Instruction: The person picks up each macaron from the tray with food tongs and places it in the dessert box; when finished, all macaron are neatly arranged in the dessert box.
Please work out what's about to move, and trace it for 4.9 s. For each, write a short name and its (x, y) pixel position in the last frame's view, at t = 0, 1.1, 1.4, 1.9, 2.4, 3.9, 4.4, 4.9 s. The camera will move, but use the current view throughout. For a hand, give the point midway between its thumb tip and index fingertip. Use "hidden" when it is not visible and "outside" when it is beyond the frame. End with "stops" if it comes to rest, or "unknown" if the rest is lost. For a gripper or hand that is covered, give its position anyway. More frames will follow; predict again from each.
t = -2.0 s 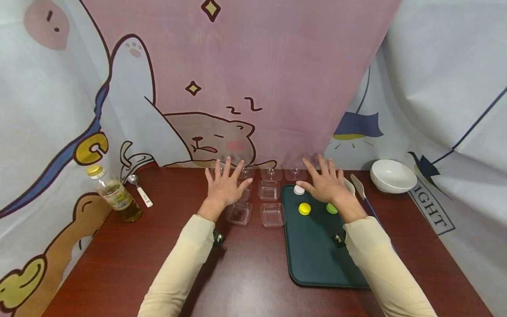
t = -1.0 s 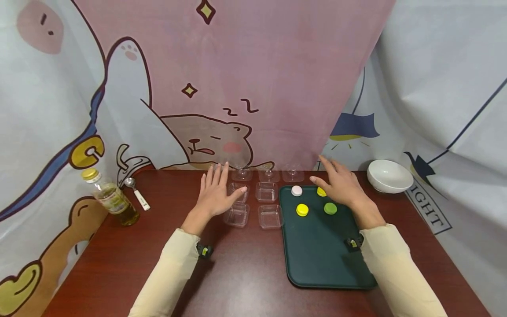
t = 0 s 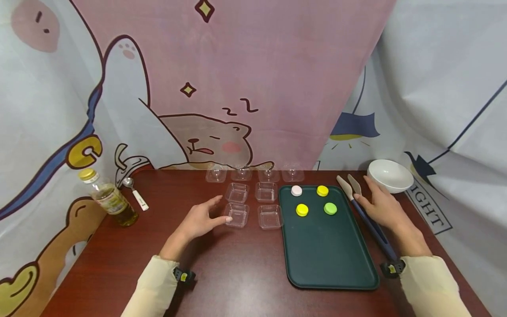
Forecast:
blue and cream food tongs: (364, 214) (364, 214) (361, 209) (361, 208) (365, 200) (355, 194) (339, 198) (331, 202)
left hand: (232, 207) (238, 212) stops
right hand: (366, 184) (368, 204) (367, 208) (370, 208) (371, 201) (360, 196) (345, 201) (337, 204)

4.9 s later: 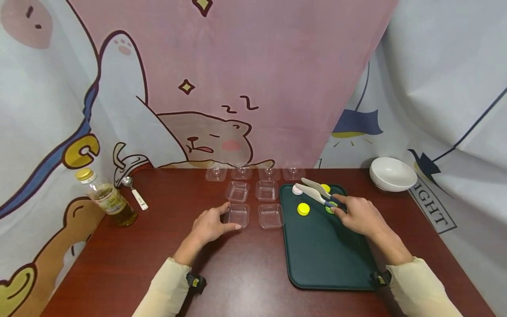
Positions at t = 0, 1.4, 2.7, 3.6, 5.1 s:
blue and cream food tongs: (334, 204) (330, 207) (319, 200) (302, 206) (275, 222)
pale pink macaron: (297, 189) (297, 189) (283, 182) (262, 191) (237, 214)
right hand: (339, 204) (337, 207) (325, 201) (306, 208) (279, 223)

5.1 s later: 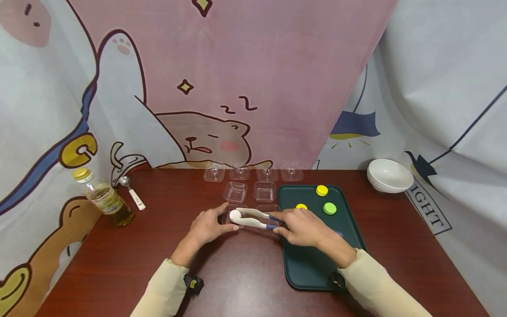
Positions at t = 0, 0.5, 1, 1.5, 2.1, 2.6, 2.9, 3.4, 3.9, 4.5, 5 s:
blue and cream food tongs: (273, 223) (272, 222) (276, 221) (303, 204) (343, 200) (352, 205) stops
left hand: (238, 214) (238, 214) (238, 214) (235, 209) (233, 192) (236, 189) stops
right hand: (277, 223) (277, 224) (281, 222) (309, 206) (348, 199) (359, 204) stops

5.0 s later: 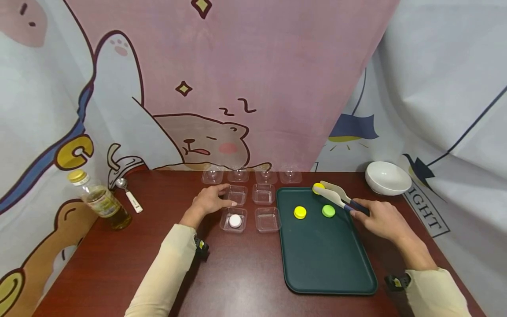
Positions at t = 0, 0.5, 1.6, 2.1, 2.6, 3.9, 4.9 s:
blue and cream food tongs: (352, 207) (344, 202) (316, 198) (302, 200) (285, 202) (268, 203) (279, 200)
yellow macaron: (318, 188) (308, 184) (281, 181) (268, 186) (251, 189) (237, 194) (238, 197)
right hand: (359, 206) (349, 202) (320, 198) (307, 200) (289, 201) (271, 202) (283, 199)

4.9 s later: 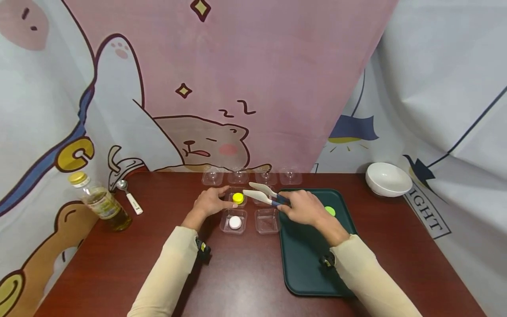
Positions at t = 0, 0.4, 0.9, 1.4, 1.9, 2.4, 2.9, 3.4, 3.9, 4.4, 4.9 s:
blue and cream food tongs: (279, 202) (291, 196) (310, 197) (329, 203) (339, 219) (341, 228) (340, 230) (338, 230) (337, 229) (331, 211) (319, 206)
yellow macaron: (300, 214) (300, 214) (300, 214) (300, 214) (300, 214) (300, 214) (300, 214) (301, 213) (300, 212) (294, 197) (283, 190)
left hand: (238, 194) (238, 194) (238, 192) (251, 186) (265, 191) (266, 192) unknown
right hand: (283, 200) (295, 196) (314, 197) (334, 204) (346, 220) (347, 227) (347, 230) (344, 231) (341, 229) (335, 214) (324, 205)

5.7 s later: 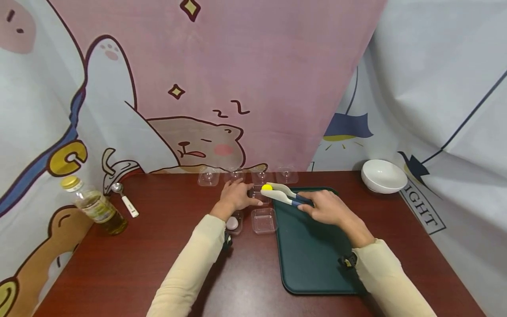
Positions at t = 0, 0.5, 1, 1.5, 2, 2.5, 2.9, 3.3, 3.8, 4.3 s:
blue and cream food tongs: (299, 201) (296, 202) (294, 203) (293, 204) (293, 204) (293, 204) (298, 201) (309, 201) (322, 201) (346, 209)
right hand: (303, 200) (299, 201) (298, 202) (297, 203) (296, 203) (297, 204) (302, 200) (314, 200) (327, 202) (352, 210)

